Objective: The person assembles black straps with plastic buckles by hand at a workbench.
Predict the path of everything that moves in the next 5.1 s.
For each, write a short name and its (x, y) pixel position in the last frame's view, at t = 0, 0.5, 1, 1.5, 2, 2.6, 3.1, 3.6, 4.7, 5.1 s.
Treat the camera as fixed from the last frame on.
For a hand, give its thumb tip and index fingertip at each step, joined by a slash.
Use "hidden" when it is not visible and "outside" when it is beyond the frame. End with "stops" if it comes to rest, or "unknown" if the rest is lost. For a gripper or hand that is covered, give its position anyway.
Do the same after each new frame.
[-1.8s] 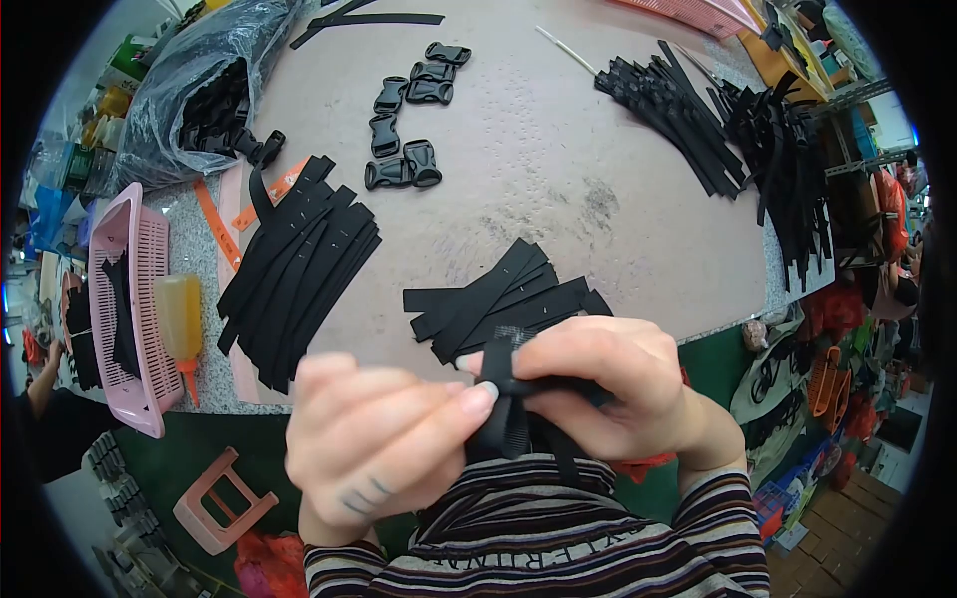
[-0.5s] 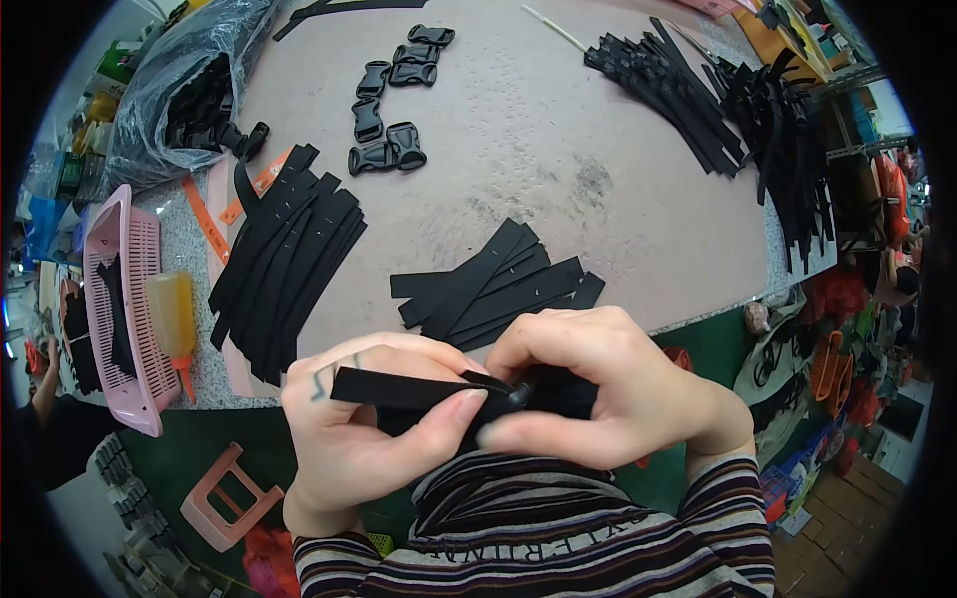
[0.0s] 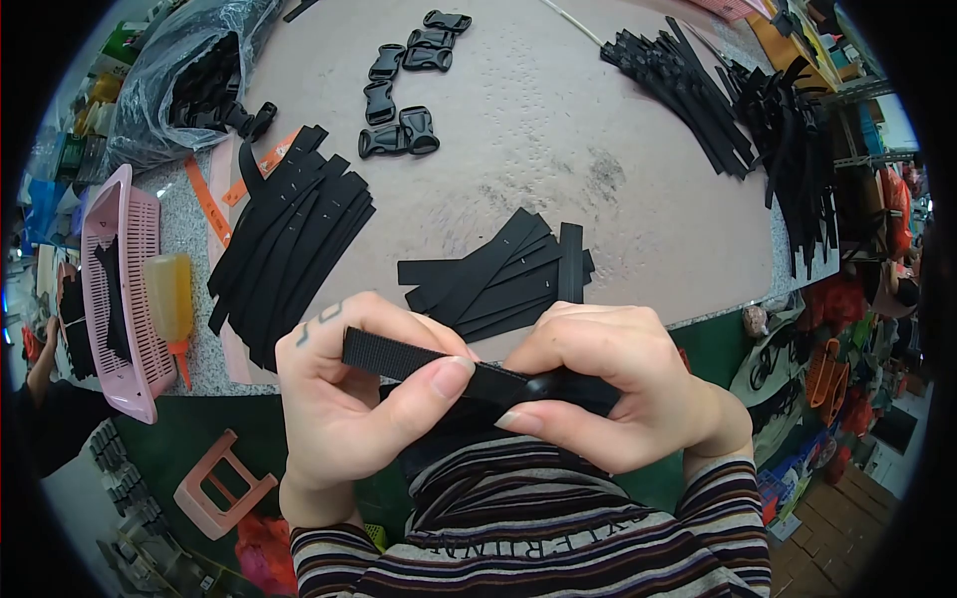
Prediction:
black plastic buckle: (535, 386) (549, 386) (836, 75) hidden hidden hidden hidden hidden hidden hidden
black webbing strap: (411, 360) (437, 386) (821, 44) hidden hidden hidden hidden hidden hidden hidden
black plastic buckle: (419, 130) (419, 130) (419, 130) (419, 130) (473, 139) (519, 182) (475, 228) (473, 247) (480, 265) (488, 341)
black webbing strap: hidden hidden hidden hidden hidden hidden (392, 267) (398, 280) (414, 276) (381, 344)
left hand: (459, 364)/(436, 353) (513, 388)/(502, 377) (439, 320)/(428, 253) (436, 332)/(447, 321) (379, 345)/(383, 340) (287, 197)/(269, 193) (407, 249)/(405, 222) (408, 269)/(407, 244) (406, 287)/(426, 245) (417, 360)/(416, 327)
right hand: (507, 428)/(512, 379) (530, 425)/(531, 382) (838, 92)/(844, 105) (652, 79)/(658, 74) (477, 161)/(464, 133) (501, 197)/(484, 155) (464, 250)/(469, 220) (462, 264)/(475, 234) (472, 285)/(476, 247) (497, 366)/(459, 332)

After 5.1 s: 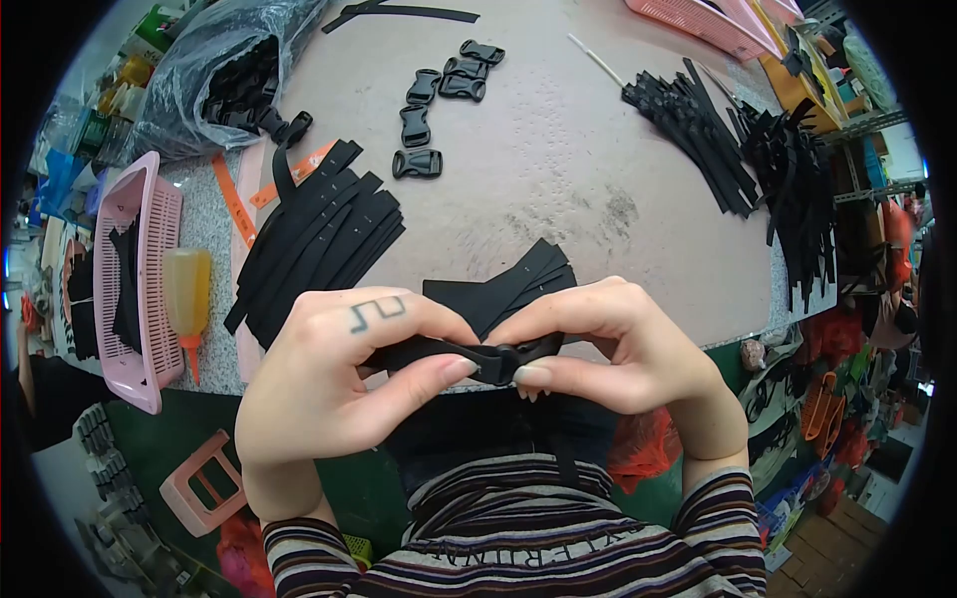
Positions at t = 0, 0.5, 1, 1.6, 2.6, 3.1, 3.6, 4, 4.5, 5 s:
black plastic buckle: (516, 357) (522, 370) (569, 396) (593, 264) (546, 324) (544, 326) (541, 320) (521, 336) (528, 343) (541, 372)
black webbing strap: (419, 354) (417, 371) (519, 449) (616, 328) (680, 312) (673, 303) (597, 338) (580, 357) (581, 365) (602, 385)
black webbing strap: hidden hidden hidden (533, 266) (493, 362) (503, 331) (480, 336) (457, 378) (494, 395) (526, 403)
left hand: (451, 371)/(452, 341) (469, 385)/(459, 370) (545, 451)/(530, 446) (523, 272)/(508, 264) (499, 346)/(506, 314) (498, 335)/(513, 295) (471, 329)/(494, 288) (453, 350)/(450, 325) (489, 365)/(474, 341) (473, 405)/(471, 361)
right hand: (524, 380)/(491, 348) (531, 389)/(497, 363) (579, 454)/(545, 412) (606, 274)/(576, 271) (543, 343)/(556, 323) (543, 347)/(554, 322) (549, 343)/(543, 302) (529, 366)/(527, 320) (524, 373)/(528, 318) (539, 386)/(537, 350)

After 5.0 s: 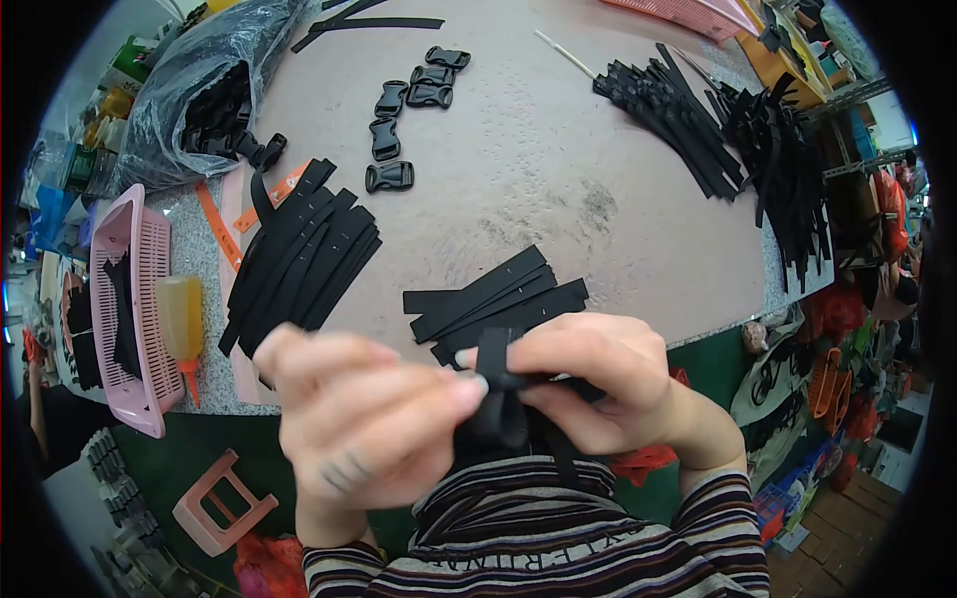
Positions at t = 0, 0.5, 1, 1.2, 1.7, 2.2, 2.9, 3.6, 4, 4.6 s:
black plastic buckle: (508, 380) (500, 414) (515, 395) (533, 402) (539, 400) (542, 345) hidden hidden hidden hidden
black webbing strap: (576, 389) (570, 402) (590, 389) (584, 403) (588, 407) (626, 275) hidden hidden hidden hidden
black webbing strap: (496, 411) (443, 362) (414, 356) (421, 392) (421, 368) (440, 349) hidden hidden hidden hidden
black plastic buckle: (429, 96) (429, 96) (429, 96) (429, 96) (429, 96) (429, 96) (429, 96) (476, 162) (502, 224) (479, 264)
black webbing strap: hidden hidden hidden hidden hidden hidden hidden (284, 232) (288, 243) (406, 306)
left hand: (446, 415)/(434, 374) (339, 292)/(403, 286) (464, 390)/(459, 364) (487, 404)/(472, 385) (460, 383)/(442, 355) (499, 344)/(482, 349) (458, 348)/(458, 324) (293, 217)/(279, 209) (297, 247)/(280, 244) (419, 288)/(421, 269)
right hand: (513, 392)/(504, 358) (512, 426)/(493, 394) (531, 415)/(518, 351) (509, 438)/(512, 397) (504, 436)/(505, 387) (545, 378)/(545, 346) (727, 74)/(734, 67) (477, 169)/(479, 162) (514, 232)/(494, 218) (479, 284)/(481, 249)

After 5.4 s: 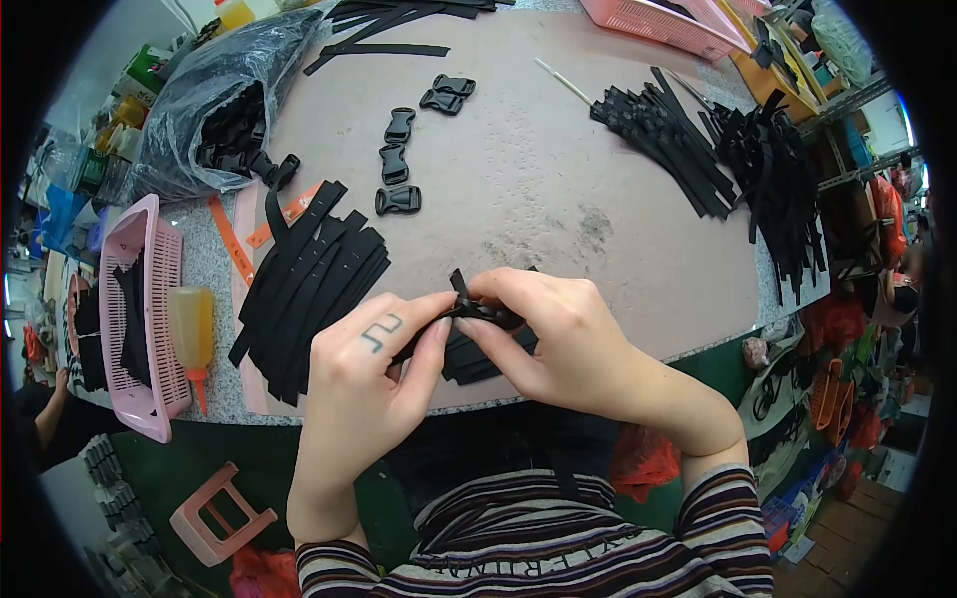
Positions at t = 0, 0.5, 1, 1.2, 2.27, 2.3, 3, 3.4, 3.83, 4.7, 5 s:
black plastic buckle: (487, 311) (486, 359) (492, 364) (494, 365) (618, 300) (602, 299) (531, 310) (537, 307) (527, 316) (507, 329) (501, 334)
black webbing strap: (423, 332) (397, 365) (403, 371) (405, 371) (644, 351) (632, 350) (585, 366) (579, 366) (588, 342) (549, 357) (543, 359)
black webbing strap: hidden hidden hidden hidden (511, 290) (511, 290) (492, 257) (381, 273) (497, 338) (474, 336) (473, 338)
left hand: (441, 325)/(447, 299) (443, 375)/(425, 350) (451, 382)/(436, 366) (456, 381)/(435, 368) (506, 300)/(492, 279) (505, 297)/(491, 276) (472, 263)/(474, 250) (397, 293)/(389, 271) (460, 358)/(477, 329) (457, 352)/(468, 307) (448, 344)/(463, 318)
right hand: (479, 324)/(478, 294) (486, 379)/(469, 349) (494, 385)/(476, 354) (494, 385)/(476, 354) (646, 311)/(610, 310) (630, 311)/(595, 312) (549, 324)/(533, 323) (555, 338)/(538, 325) (541, 356)/(551, 329) (521, 359)/(532, 331) (518, 362)/(522, 328)

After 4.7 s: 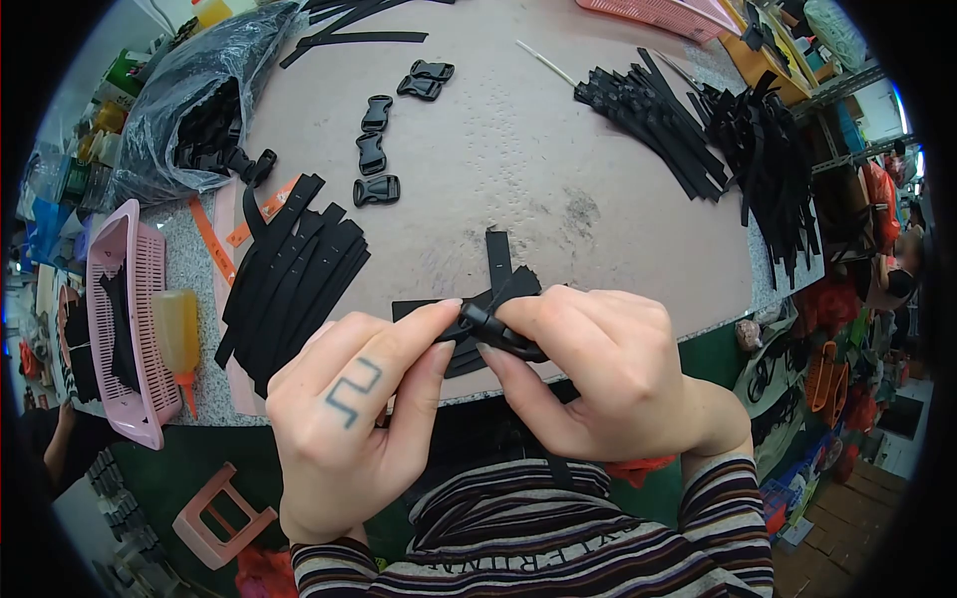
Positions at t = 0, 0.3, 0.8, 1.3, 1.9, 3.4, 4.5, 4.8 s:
black plastic buckle: (486, 323) (480, 329) (473, 336) (458, 357) (459, 359) (475, 383) (493, 410) (497, 404)
black webbing strap: (532, 351) (525, 354) (534, 355) (538, 385) (536, 389) (542, 389) (554, 398) (553, 400)
black webbing strap: (452, 332) (450, 334) (447, 347) (382, 398) (433, 423) (458, 427) (374, 381) (375, 390)
left hand: (435, 348)/(443, 302) (425, 340)/(438, 313) (429, 358)/(431, 324) (374, 356)/(347, 335) (428, 397)/(393, 379) (427, 347)/(410, 356) (427, 392)/(403, 375) (427, 390)/(400, 383)
right hand: (503, 354)/(513, 325) (500, 357)/(502, 321) (490, 363)/(470, 303) (468, 400)/(456, 338) (453, 396)/(454, 332) (479, 413)/(461, 375) (506, 430)/(474, 383) (502, 440)/(481, 388)

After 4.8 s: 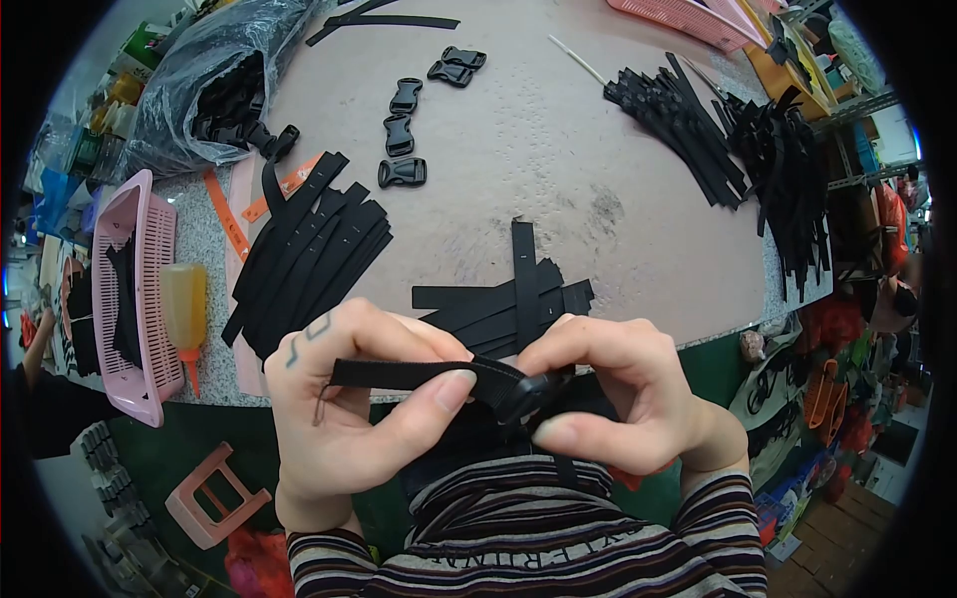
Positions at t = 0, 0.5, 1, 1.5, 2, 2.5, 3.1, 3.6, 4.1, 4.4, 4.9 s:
black plastic buckle: (531, 393) (532, 400) (529, 406) (837, 100) hidden hidden hidden hidden hidden hidden hidden
black webbing strap: (404, 374) (412, 373) (420, 392) (822, 71) hidden hidden hidden hidden hidden hidden hidden
black plastic buckle: (452, 73) (452, 73) (452, 73) (452, 73) (452, 73) (471, 116) (495, 240) (503, 253) (494, 273) (485, 287) (493, 289)
black webbing strap: hidden hidden hidden hidden hidden hidden (285, 205) (424, 285) (422, 319) (427, 329) (435, 293)
left hand: (460, 375)/(432, 367) (469, 377)/(432, 370) (499, 410)/(477, 406) (441, 346)/(420, 269) (470, 348)/(479, 321) (405, 327)/(414, 312) (306, 191)/(297, 200) (441, 272)/(442, 253) (434, 296)/(433, 283) (438, 304)/(430, 296) (425, 304)/(436, 268)
right hand: (531, 430)/(514, 376) (516, 436)/(504, 385) (531, 431)/(515, 404) (838, 128)/(837, 131) (637, 105)/(638, 96) (472, 130)/(487, 107) (495, 261)/(481, 250) (494, 276)/(497, 250) (488, 295)/(494, 263) (479, 304)/(491, 274) (487, 308)/(495, 278)

